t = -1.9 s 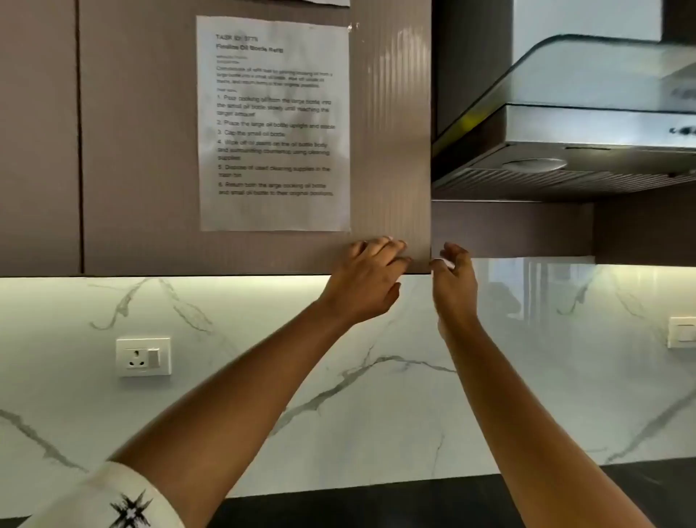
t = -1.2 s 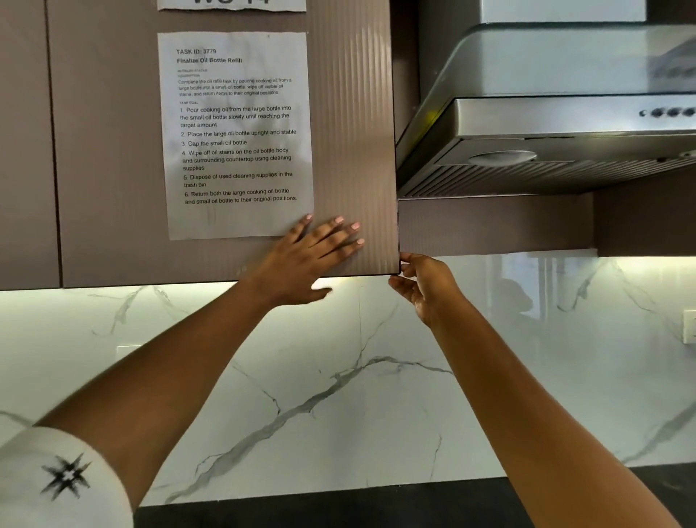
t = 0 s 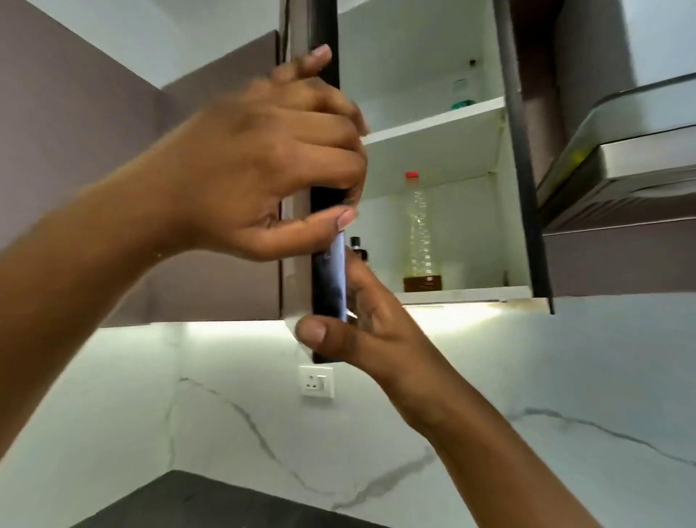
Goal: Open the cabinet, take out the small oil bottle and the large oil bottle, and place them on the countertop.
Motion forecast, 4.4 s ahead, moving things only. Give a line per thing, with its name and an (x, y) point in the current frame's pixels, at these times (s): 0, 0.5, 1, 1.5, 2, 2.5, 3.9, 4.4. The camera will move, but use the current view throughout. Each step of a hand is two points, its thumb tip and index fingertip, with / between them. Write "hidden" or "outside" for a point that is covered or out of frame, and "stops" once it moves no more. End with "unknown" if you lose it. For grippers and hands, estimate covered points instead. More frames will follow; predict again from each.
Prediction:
brown cabinet door with instruction sheet: (313, 163) (180, 140) (154, 151) (135, 164) (167, 199) stops
small glass oil bottle: (358, 259) (358, 259) (358, 259) (358, 259) (358, 259) (358, 259) (319, 409) outside
black knob cap: (356, 243) (356, 243) (356, 243) (356, 243) (356, 243) (356, 243) (319, 364) outside
left hand: (350, 201)/(338, 195) (64, 213)/(101, 194) outside (21, 245)/(35, 206) (306, 263)/(303, 254) (344, 262)/(336, 253) (325, 417)/(320, 390) outside
right hand: (292, 329)/(317, 222) outside/(139, 217) outside/(22, 253) (38, 317)/(80, 261) (332, 271)/(337, 260) (357, 278)/(372, 267) (313, 425)/(327, 385) outside

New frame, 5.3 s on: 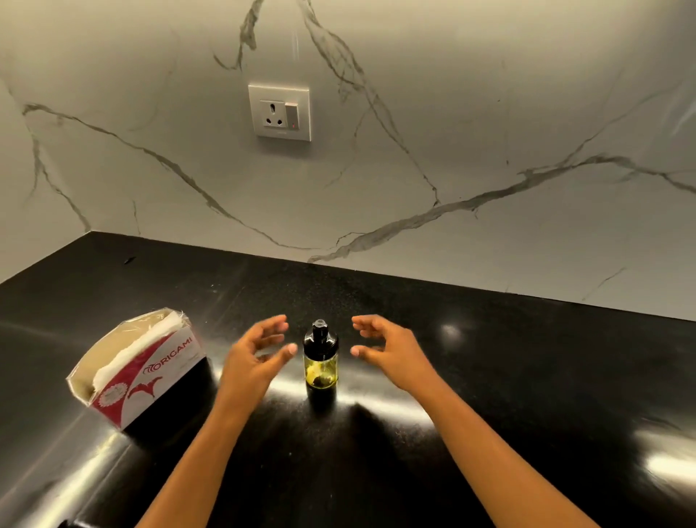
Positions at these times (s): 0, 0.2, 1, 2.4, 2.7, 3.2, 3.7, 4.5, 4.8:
large plastic oil bottle: outside outside outside outside (501, 296) (408, 353) (403, 344) (404, 333) (404, 333)
red screw cap: hidden hidden hidden hidden (557, 130) (417, 279) (410, 277) hidden hidden
left hand: (299, 350)/(290, 316) (388, 232)/(382, 198) outside outside (512, 382)/(475, 308) (412, 404)/(398, 351) (407, 393)/(381, 337) unknown
right hand: (351, 352)/(351, 316) (400, 237)/(400, 212) outside outside (487, 403)/(496, 310) (398, 410)/(411, 345) (391, 397)/(407, 335) unknown

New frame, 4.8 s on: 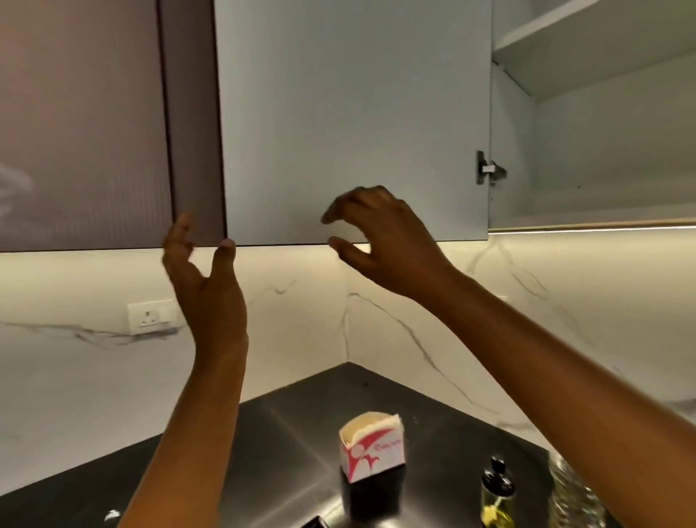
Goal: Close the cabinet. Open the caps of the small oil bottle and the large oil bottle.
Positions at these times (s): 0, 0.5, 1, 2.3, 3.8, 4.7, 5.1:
brown cabinet door with instruction sheet: (357, 120) (353, 94) (474, 28) (686, 26) hidden hidden hidden
left hand: (228, 240)/(197, 217) (220, 234)/(228, 223) (441, 231)/(430, 183) outside (470, 489)/(474, 473) outside outside
right hand: (333, 239)/(327, 218) (242, 211)/(218, 160) (440, 136)/(412, 70) outside outside/(507, 518) outside outside

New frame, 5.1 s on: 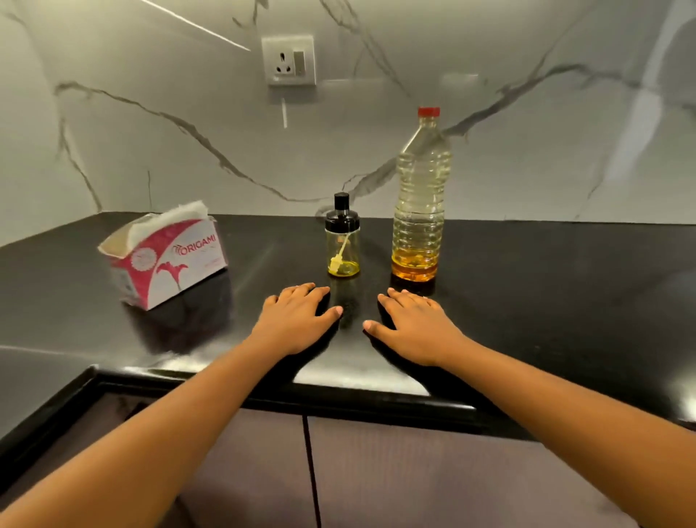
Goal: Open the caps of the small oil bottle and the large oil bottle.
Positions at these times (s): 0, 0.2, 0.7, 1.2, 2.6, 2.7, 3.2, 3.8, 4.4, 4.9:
black knob cap: (341, 205) (341, 205) (341, 205) (341, 210) (382, 286) stops
left hand: (341, 305)/(327, 283) (341, 305)/(327, 283) (358, 254)/(331, 228) (356, 261)/(341, 240) (433, 195)/(396, 159) (436, 196)/(395, 163) (445, 204)/(412, 177) (440, 205)/(419, 177) stops
right hand: (364, 320)/(378, 289) (364, 321)/(379, 291) (340, 207)/(349, 184) (328, 210)/(338, 196) (445, 104)/(458, 99) (431, 105)/(449, 102) (413, 107)/(434, 112) (406, 100)/(434, 112) (418, 96)/(428, 100) (418, 89)/(436, 101)

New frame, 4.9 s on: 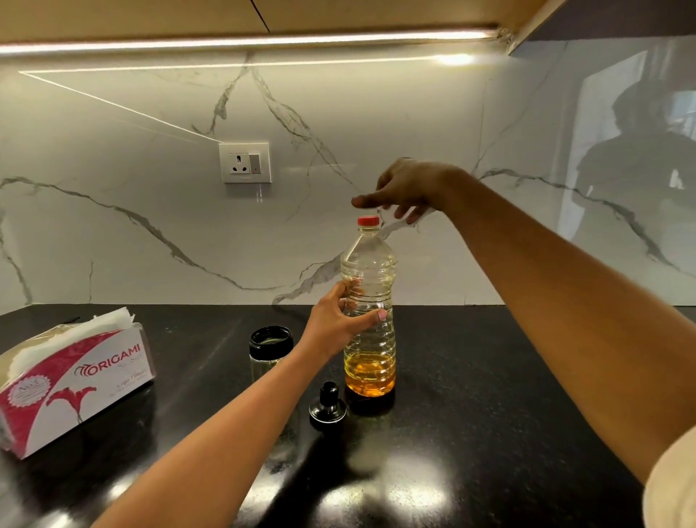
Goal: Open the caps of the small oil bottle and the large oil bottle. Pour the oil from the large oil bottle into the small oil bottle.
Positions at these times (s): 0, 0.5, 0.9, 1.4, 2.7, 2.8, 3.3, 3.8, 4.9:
small glass oil bottle: (270, 359) (270, 359) (270, 359) (270, 359) (270, 359) (272, 375) (275, 371) stops
red screw cap: (369, 221) (367, 214) (424, 290) (425, 397) (417, 399) stops
left hand: (386, 312)/(364, 281) (386, 311)/(365, 281) (387, 313)/(363, 283) (388, 314)/(365, 286) (275, 370)/(283, 342) (276, 371)/(281, 341) (282, 369)/(281, 337) (277, 362)/(281, 336) (283, 359)/(279, 335)
right hand: (352, 202)/(374, 210) (368, 218)/(360, 214) (430, 300)/(417, 290) (426, 407)/(417, 387) (338, 303)/(369, 273) (337, 309)/(368, 276) (339, 339)/(346, 289) (348, 340)/(341, 290) (358, 327)/(336, 279)

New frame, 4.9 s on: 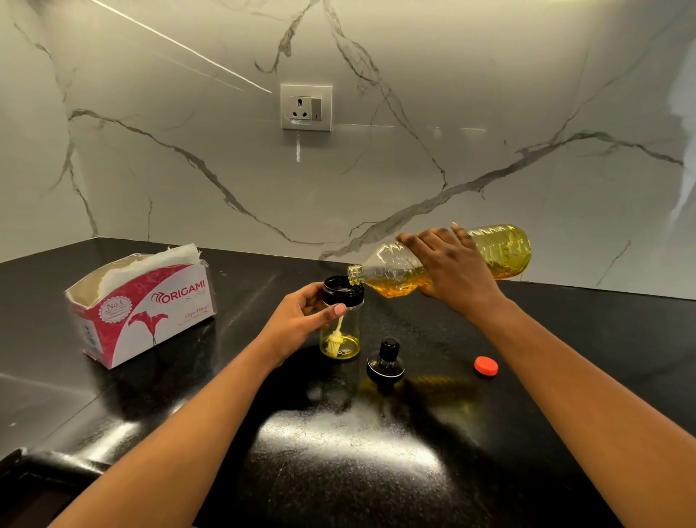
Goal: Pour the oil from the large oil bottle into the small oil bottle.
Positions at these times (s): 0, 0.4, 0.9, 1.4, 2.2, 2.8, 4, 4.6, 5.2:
large plastic oil bottle: (440, 261) (441, 255) (441, 253) (441, 251) (441, 248) (441, 246) (440, 238) (438, 232) (436, 222)
right hand: (420, 289)/(403, 235) (421, 282)/(400, 232) (424, 281)/(400, 231) (421, 277)/(398, 228) (419, 276)/(395, 225) (419, 269)/(394, 223) (420, 278)/(389, 222) (422, 276)/(387, 222) (425, 253)/(382, 217)

